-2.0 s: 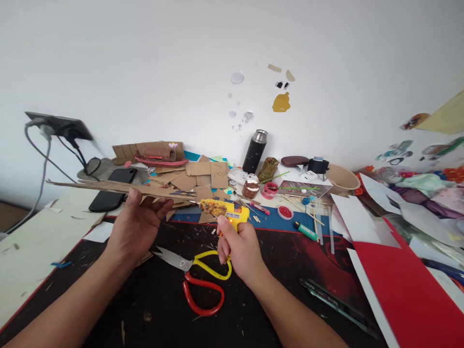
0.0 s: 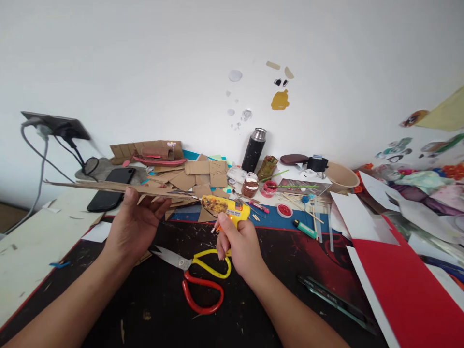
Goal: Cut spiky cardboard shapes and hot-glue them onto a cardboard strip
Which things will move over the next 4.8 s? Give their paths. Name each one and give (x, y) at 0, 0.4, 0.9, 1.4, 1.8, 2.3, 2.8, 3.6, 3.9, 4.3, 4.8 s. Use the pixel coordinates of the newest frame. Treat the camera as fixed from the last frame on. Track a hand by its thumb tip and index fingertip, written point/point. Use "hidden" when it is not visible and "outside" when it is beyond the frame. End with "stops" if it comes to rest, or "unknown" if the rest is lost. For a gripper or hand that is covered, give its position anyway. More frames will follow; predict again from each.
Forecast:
long cardboard strip with spiky ends: (130, 189) (131, 189) (130, 189) (128, 189) (130, 189) (132, 189) (118, 185) (120, 185) (119, 185) (125, 186) (145, 190)
yellow hot glue gun: (228, 208) (228, 208) (227, 208) (225, 208) (224, 209) (226, 209) (206, 222) (192, 234) stops
left hand: (134, 180)/(141, 189) (133, 180)/(142, 188) (133, 180)/(141, 187) (130, 178)/(138, 186) (133, 180)/(141, 189) (136, 179)/(143, 189) (120, 175)/(130, 189) (132, 178)/(139, 185) (129, 178)/(139, 186) (132, 180)/(144, 185) (148, 189)/(161, 184)
right hand: (218, 208)/(215, 233) (218, 208)/(214, 232) (218, 208)/(214, 233) (214, 209)/(212, 234) (214, 210)/(212, 234) (214, 209)/(215, 239) (194, 226)/(203, 249) (180, 243)/(196, 249) (199, 240)/(205, 246) (203, 220)/(205, 221) (193, 217)/(201, 203)

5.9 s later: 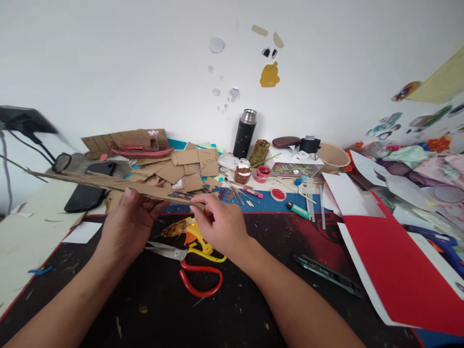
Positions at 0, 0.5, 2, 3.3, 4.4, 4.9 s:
long cardboard strip with spiky ends: (129, 187) (128, 187) (128, 187) (114, 183) (115, 194) (114, 195)
left hand: (135, 186)/(148, 180) (133, 186)/(146, 179) (139, 188)/(150, 179) (127, 186)/(136, 179) (154, 204)/(121, 160) (155, 205)/(132, 164)
right hand: (189, 206)/(188, 202) (191, 206)/(188, 202) (187, 208)/(187, 202) (195, 199)/(194, 201) (194, 189)/(201, 210) (193, 190)/(202, 210)

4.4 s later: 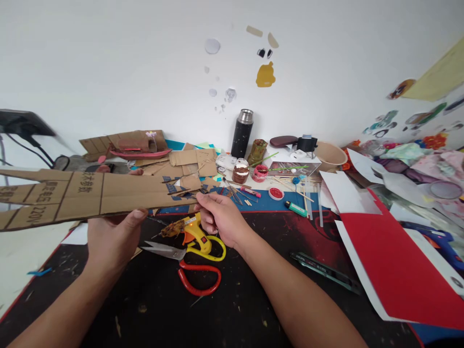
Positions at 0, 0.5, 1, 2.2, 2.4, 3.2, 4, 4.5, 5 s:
long cardboard strip with spiky ends: (112, 194) (112, 196) (108, 191) (134, 189) (134, 190) (131, 188) (129, 187) stops
left hand: (151, 203)/(118, 162) (152, 205)/(130, 165) unknown
right hand: (191, 189)/(199, 210) (191, 190)/(199, 210) (196, 186)/(205, 206) (182, 210)/(189, 199) (184, 208)/(190, 203) (187, 206)/(185, 201) (187, 207)/(187, 200) (188, 206)/(185, 201) (190, 205)/(187, 200)

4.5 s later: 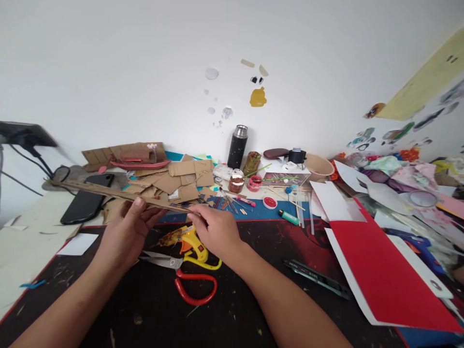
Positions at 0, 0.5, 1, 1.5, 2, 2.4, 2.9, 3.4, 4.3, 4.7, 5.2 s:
right hand: (186, 215)/(184, 210) (188, 214)/(185, 209) (187, 215)/(186, 210) (191, 212)/(188, 213) (194, 208)/(195, 217) (197, 203)/(202, 222) (190, 211)/(189, 216) (191, 212)/(191, 219) (184, 217)/(184, 207) (180, 220)/(182, 214) (183, 218)/(184, 215)

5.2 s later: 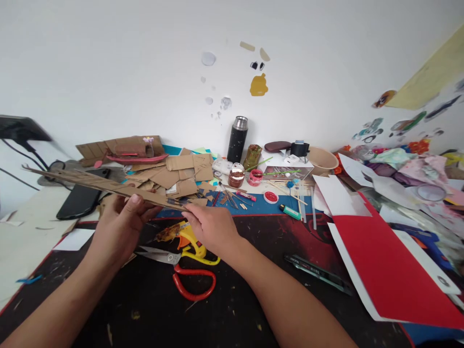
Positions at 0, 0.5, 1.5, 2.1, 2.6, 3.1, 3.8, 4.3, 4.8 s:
long cardboard strip with spiky ends: (126, 190) (123, 189) (124, 189) (126, 190) (118, 187) (125, 188) (115, 186) (96, 185) (108, 186)
left hand: (144, 191)/(145, 187) (143, 191)/(141, 187) (142, 191)/(140, 189) (141, 191)/(139, 188) (135, 188)/(133, 188) (142, 190)/(138, 193) (129, 188)/(131, 187) (92, 182)/(115, 176) (110, 189)/(117, 163)
right hand: (181, 213)/(182, 210) (182, 213)/(183, 212) (184, 213)/(185, 214) (185, 214)/(184, 212) (185, 213)/(183, 205) (183, 213)/(184, 210) (189, 208)/(186, 212) (215, 178)/(219, 199) (192, 199)/(189, 208)

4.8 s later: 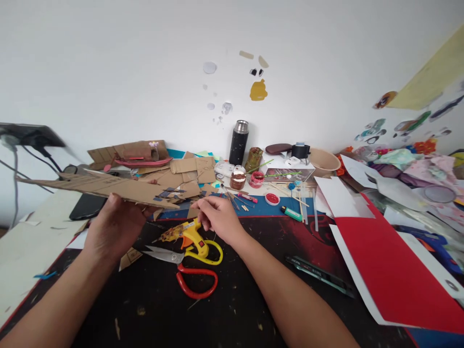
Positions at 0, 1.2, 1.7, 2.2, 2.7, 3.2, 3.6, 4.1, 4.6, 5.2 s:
long cardboard strip with spiky ends: (117, 189) (128, 191) (143, 190) (128, 186) (136, 187) stops
left hand: (120, 192)/(125, 167) (147, 207)/(150, 176) (168, 204)/(171, 196) (153, 196)/(147, 205) (162, 201)/(164, 197) (161, 201)/(162, 193) (161, 201)/(160, 196) (161, 201)/(158, 203) (157, 198)/(153, 197) (158, 199)/(154, 201)
right hand: (195, 201)/(192, 210) (180, 204)/(187, 225) (180, 211)/(189, 224) (184, 206)/(189, 220) (177, 211)/(183, 225) (177, 211)/(185, 225) (180, 213)/(184, 226) (182, 213)/(185, 225) (183, 213)/(184, 224) (183, 208)/(187, 220)

